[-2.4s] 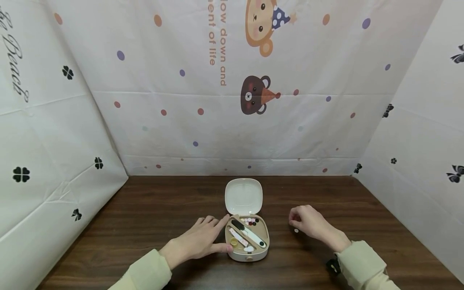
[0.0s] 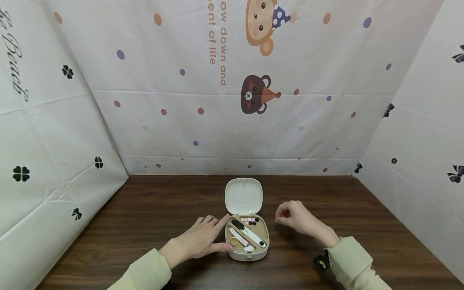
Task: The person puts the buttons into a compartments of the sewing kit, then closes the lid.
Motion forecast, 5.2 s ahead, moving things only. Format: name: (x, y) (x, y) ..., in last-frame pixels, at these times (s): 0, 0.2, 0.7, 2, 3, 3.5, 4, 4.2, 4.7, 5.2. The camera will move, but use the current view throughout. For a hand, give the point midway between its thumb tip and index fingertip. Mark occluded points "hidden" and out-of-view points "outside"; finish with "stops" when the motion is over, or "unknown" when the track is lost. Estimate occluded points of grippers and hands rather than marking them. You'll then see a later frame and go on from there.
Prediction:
white button: (276, 221) (272, 218) (264, 218) (258, 222) stops
right hand: (279, 222) (275, 221) (266, 222) (260, 225) (272, 218) (288, 216) (298, 225) (300, 228) stops

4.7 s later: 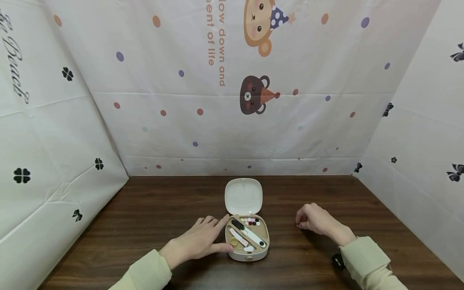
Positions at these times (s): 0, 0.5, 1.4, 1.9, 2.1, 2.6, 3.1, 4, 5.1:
purple button: hidden hidden (298, 227) (292, 225) (288, 224) (280, 223) (274, 221) (262, 223) (253, 226)
right hand: (300, 229) (300, 229) (301, 229) (295, 225) (291, 225) (284, 224) (278, 221) (265, 226) (257, 230)

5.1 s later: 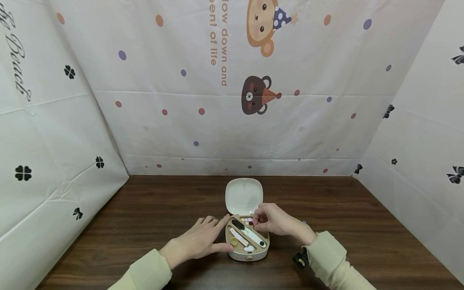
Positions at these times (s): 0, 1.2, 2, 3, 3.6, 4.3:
pale yellow button: hidden hidden (301, 223) (300, 223) (294, 223) (285, 222)
right hand: (257, 230) (273, 217) (298, 219) (303, 226) (297, 225) (289, 224)

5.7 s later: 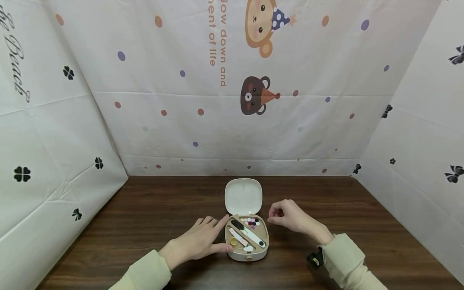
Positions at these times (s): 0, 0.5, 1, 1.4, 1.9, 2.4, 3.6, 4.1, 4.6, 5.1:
pale yellow button: (268, 221) (262, 222) (257, 225) stops
right hand: (272, 223) (265, 226) (260, 229) (258, 229) (259, 228) (264, 225) (285, 220) (293, 219) (304, 221) (306, 225)

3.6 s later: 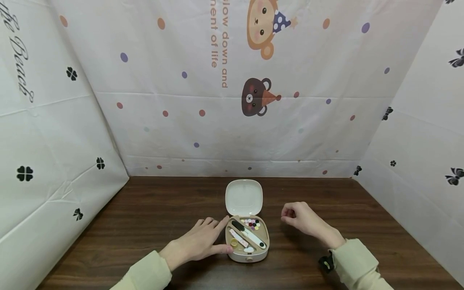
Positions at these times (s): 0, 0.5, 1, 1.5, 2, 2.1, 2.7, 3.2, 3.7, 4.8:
blue button: hidden hidden hidden (303, 223) (304, 224) (304, 224) (291, 221) (277, 220) (266, 224) (261, 228)
right hand: (285, 221) (294, 220) (304, 223) (306, 226) (307, 228) (307, 227) (294, 223) (281, 223) (269, 227) (264, 202)

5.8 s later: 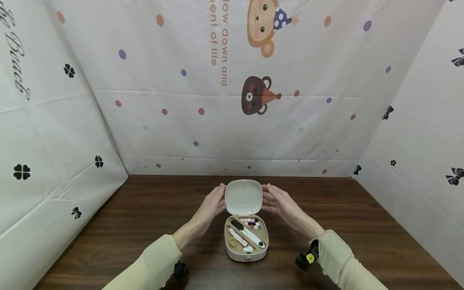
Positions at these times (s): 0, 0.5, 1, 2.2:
white sewing kit lid: (244, 197) (247, 206) (247, 220) (245, 227)
left hand: (226, 186) (231, 205) (230, 229) (237, 234)
right hand: (265, 187) (264, 204) (264, 222) (255, 230)

